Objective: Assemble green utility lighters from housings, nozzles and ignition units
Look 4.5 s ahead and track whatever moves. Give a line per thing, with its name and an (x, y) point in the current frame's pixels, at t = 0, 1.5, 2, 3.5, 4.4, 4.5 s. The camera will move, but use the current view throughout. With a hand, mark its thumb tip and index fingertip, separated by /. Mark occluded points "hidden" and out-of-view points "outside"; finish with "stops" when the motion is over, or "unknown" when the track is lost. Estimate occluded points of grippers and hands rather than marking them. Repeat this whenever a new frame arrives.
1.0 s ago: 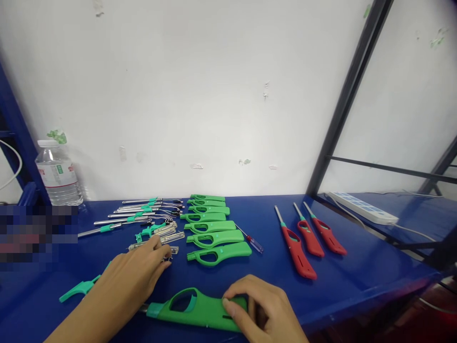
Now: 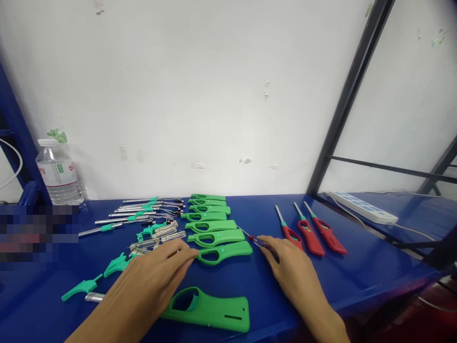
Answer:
green utility lighter: (200, 310) (200, 310) (200, 310) (182, 293) (167, 300) (166, 301)
small red-handled screwdriver: (251, 238) (244, 240) (239, 252) (243, 273) (239, 261) (243, 261)
tiny metal screw: (199, 252) (218, 274) (221, 280) hidden hidden hidden
left hand: (186, 256)/(200, 257) (215, 270)/(223, 268) (214, 279)/(227, 267) (228, 331)/(243, 299) (224, 302)/(237, 275) (225, 302)/(239, 275)
right hand: (265, 245)/(257, 238) (250, 209)/(245, 218) (241, 232)/(225, 230) (233, 260)/(222, 256) (225, 234)/(250, 252) (229, 231)/(263, 249)

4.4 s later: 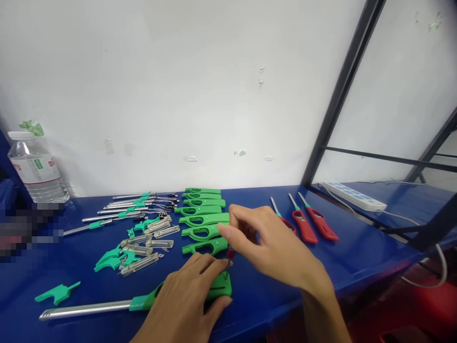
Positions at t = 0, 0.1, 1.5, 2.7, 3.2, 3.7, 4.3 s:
left hand: (219, 294)/(232, 267) (219, 293)/(234, 266) (222, 271)/(228, 283) (224, 273)/(229, 283) (224, 274)/(231, 281) (224, 274)/(232, 281) (224, 275)/(231, 284)
right hand: (216, 227)/(243, 244) (221, 224)/(256, 240) (225, 221)/(219, 226) (226, 233)/(225, 246) (223, 235)/(232, 251) (218, 242)/(243, 244) (229, 226)/(221, 237)

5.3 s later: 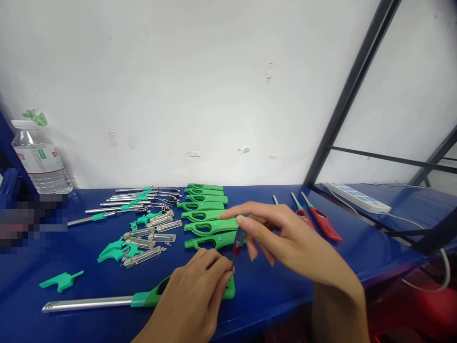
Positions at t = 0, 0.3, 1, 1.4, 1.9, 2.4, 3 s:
small red-handled screwdriver: (237, 250) (239, 252) (242, 256) (236, 247) (240, 254) (239, 256) (257, 224)
right hand: (230, 222)/(222, 230) (219, 253)/(244, 254) (220, 240)/(250, 247) (233, 227)/(217, 225) (227, 238)/(235, 246) (220, 243)/(244, 251) (252, 205)/(260, 220)

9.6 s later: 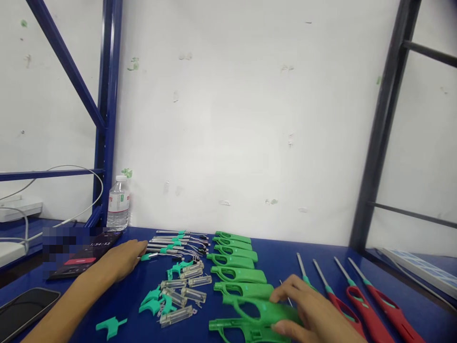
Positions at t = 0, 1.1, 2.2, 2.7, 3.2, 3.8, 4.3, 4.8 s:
green housing cover half: (264, 310) (296, 281) stops
green housing base half: (253, 332) hidden hidden hidden outside stops
metal nozzle with teal collar and wires: (146, 257) hidden hidden hidden outside outside outside outside

